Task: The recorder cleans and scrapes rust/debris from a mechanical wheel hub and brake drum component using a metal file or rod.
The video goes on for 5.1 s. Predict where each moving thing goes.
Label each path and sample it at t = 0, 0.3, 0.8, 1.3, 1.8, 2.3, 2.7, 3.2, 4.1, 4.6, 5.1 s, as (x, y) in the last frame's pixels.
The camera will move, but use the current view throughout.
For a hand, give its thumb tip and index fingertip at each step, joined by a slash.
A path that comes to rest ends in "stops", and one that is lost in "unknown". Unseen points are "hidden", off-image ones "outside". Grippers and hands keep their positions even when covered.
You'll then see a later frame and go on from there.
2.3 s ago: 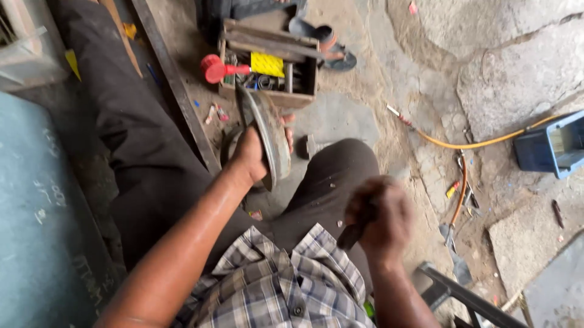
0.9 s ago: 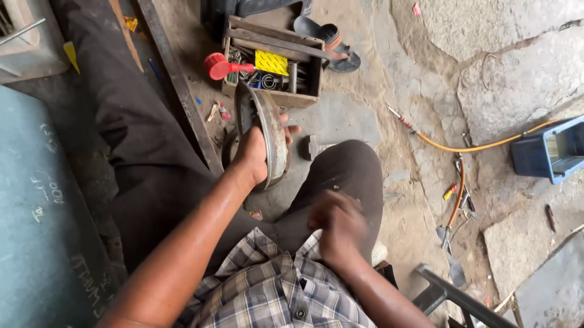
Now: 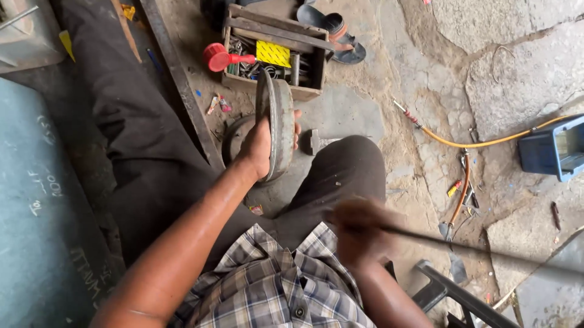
rusty wheel rim half with silver lip: (276, 126) (272, 134) (272, 117) (265, 128) (269, 126) (259, 121) (263, 108) (265, 108) (260, 112) (254, 114) (254, 111)
long metal rod with dark handle: (447, 244) (346, 154) (446, 238) (424, 239) (353, 194) (293, 157) (288, 155) (283, 153) (283, 157) (288, 151) (301, 154)
left hand: (275, 109)/(299, 116) (279, 111)/(295, 123) (274, 105)/(298, 100) (267, 108)/(287, 101) (256, 95)/(289, 98) (258, 97)/(278, 92) (241, 91)/(274, 76) (229, 89)/(273, 77) (228, 90)/(266, 76) (222, 87)/(258, 75) (221, 88)/(258, 80)
right hand: (368, 211)/(342, 213) (343, 193)/(320, 204) (416, 229)/(380, 228) (331, 218)/(324, 223) (307, 204)/(304, 210) (296, 223)/(292, 217) (326, 201)/(303, 213) (323, 194)/(297, 206) (297, 198)/(283, 212) (299, 193)/(285, 211) (327, 185)/(294, 202)

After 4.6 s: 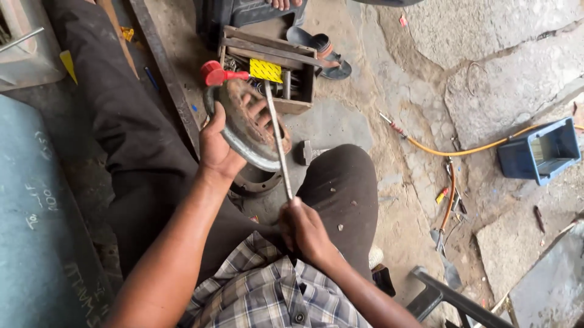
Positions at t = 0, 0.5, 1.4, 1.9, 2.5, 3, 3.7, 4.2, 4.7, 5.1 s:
rusty wheel rim half with silver lip: (248, 125) (249, 122) (232, 128) (225, 132) (228, 136) (228, 137) (232, 136) (239, 135) (224, 138) (228, 138)
long metal rod with dark handle: (282, 159) (290, 161) (275, 166) (263, 179) (287, 162) (256, 197) (241, 180) (249, 178) (239, 111) (235, 116)
left hand: (218, 99)/(252, 89) (217, 100)/(252, 94) (221, 115)/(233, 116) (206, 118)/(215, 115) (202, 110)/(208, 112) (199, 113)/(202, 112) (198, 112)/(206, 117) (215, 119)/(215, 126) (194, 109)/(192, 122) (201, 110)/(197, 122)
right hand: (293, 200)/(280, 218) (320, 190)/(288, 208) (289, 217)/(292, 185) (282, 221)/(278, 199) (297, 216)/(296, 181) (280, 216)/(265, 205) (265, 199)/(250, 191) (275, 198)/(262, 199) (245, 119)/(249, 138) (248, 126)/(254, 146)

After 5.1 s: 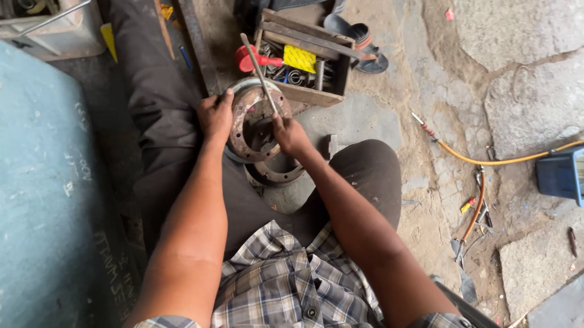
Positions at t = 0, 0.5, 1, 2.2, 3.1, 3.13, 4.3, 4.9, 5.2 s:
rusty wheel rim half with silver lip: (255, 121) (253, 119) (253, 118) (259, 122) (260, 122) (261, 121) (273, 105) stops
long metal rod with dark handle: (269, 98) (277, 116) (282, 115) (309, 109) stops
small thin metal scraper: hidden hidden hidden hidden (280, 101) (281, 99) (296, 87) (293, 94) (292, 97)
left hand: (231, 90)/(225, 102) (238, 83)/(240, 81) (250, 77)/(247, 78) (259, 105)/(251, 73) (270, 109)/(267, 82) (270, 106)/(266, 81) (265, 99)/(264, 70) (271, 86)/(258, 103) (263, 81)/(257, 96)
right hand: (276, 110)/(279, 131) (282, 143)/(284, 144) (278, 138)/(279, 143) (322, 76)/(323, 78) (292, 113)/(289, 100) (292, 110)/(289, 99) (303, 90)/(299, 98) (308, 79)/(305, 95) (296, 91)/(296, 109)

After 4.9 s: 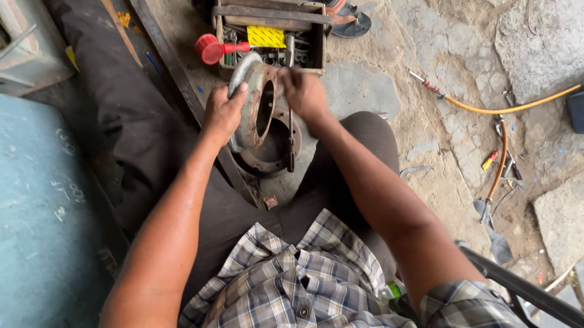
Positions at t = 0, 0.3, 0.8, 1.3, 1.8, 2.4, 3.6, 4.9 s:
rusty wheel rim half with silver lip: (253, 102) (249, 102) (250, 99) (250, 100) (250, 101) (250, 105) (248, 108) (241, 109)
small thin metal scraper: (275, 86) (275, 90) (257, 96) (256, 97) (254, 95) (254, 96) (255, 112) (240, 122)
left hand: (247, 84)/(239, 104) (238, 80)/(236, 97) (239, 80)/(240, 97) (238, 80)/(240, 95) (236, 80)/(240, 94) (236, 83)/(236, 99) (224, 83)/(231, 89) (223, 84)/(229, 86)
right hand: (286, 69)/(288, 86) (278, 82)/(282, 101) (258, 99)/(254, 112) (257, 96)/(253, 103) (260, 96)/(259, 96) (257, 94)/(254, 100) (273, 93)/(269, 91) (231, 148)/(245, 125)

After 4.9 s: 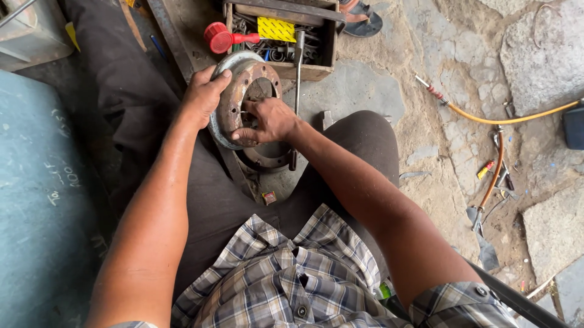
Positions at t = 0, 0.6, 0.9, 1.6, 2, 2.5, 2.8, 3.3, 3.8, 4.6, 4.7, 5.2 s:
small thin metal scraper: (245, 112) (245, 110) hidden hidden hidden hidden (242, 113) (251, 107) (236, 132) hidden hidden hidden
left hand: (229, 72)/(235, 74) (226, 67)/(233, 70) (225, 67)/(232, 72) (226, 72)/(232, 75) (230, 74)/(236, 73) (227, 71)/(234, 73) (226, 72)/(233, 73) (219, 73)/(226, 72) (215, 72)/(221, 76) (218, 70)/(223, 76) (219, 70)/(225, 74) (220, 67)/(226, 62)
right hand: (234, 139)/(250, 116) (235, 136)/(254, 113) (235, 137)/(252, 129) (232, 144)/(248, 121) (230, 149)/(247, 126) (226, 147)/(247, 114) (225, 143)/(250, 110) (256, 109)/(258, 100) (228, 149)/(247, 125) (229, 147)/(246, 116) (229, 148)/(240, 121) (239, 158)/(252, 144)

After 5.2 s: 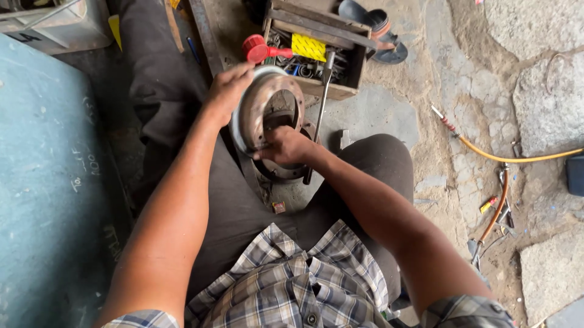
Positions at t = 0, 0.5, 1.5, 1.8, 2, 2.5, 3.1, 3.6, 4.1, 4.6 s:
rusty wheel rim half with silver lip: (267, 111) (269, 123) (269, 123) (273, 124) (270, 123) (273, 125) (272, 124) (275, 123) (268, 110) (268, 111)
small thin metal scraper: hidden (281, 99) (267, 114) (263, 118) hidden hidden hidden hidden hidden (245, 128)
left hand: (250, 72)/(256, 68) (255, 83)/(259, 87) (254, 84)/(256, 88) (253, 86)/(255, 89) (252, 84)/(256, 87) (253, 86)/(254, 87) (253, 85)/(254, 88) (253, 83)/(254, 80) (251, 71)/(246, 84) (239, 67)/(244, 85)
right hand: (255, 161)/(269, 149) (260, 120)/(275, 104) (269, 121)/(267, 124) (268, 118)/(268, 121) (267, 119)/(270, 123) (263, 124)/(268, 129) (275, 100)/(277, 117) (262, 110)/(258, 114) (275, 101)/(268, 112) (256, 128)/(257, 129)

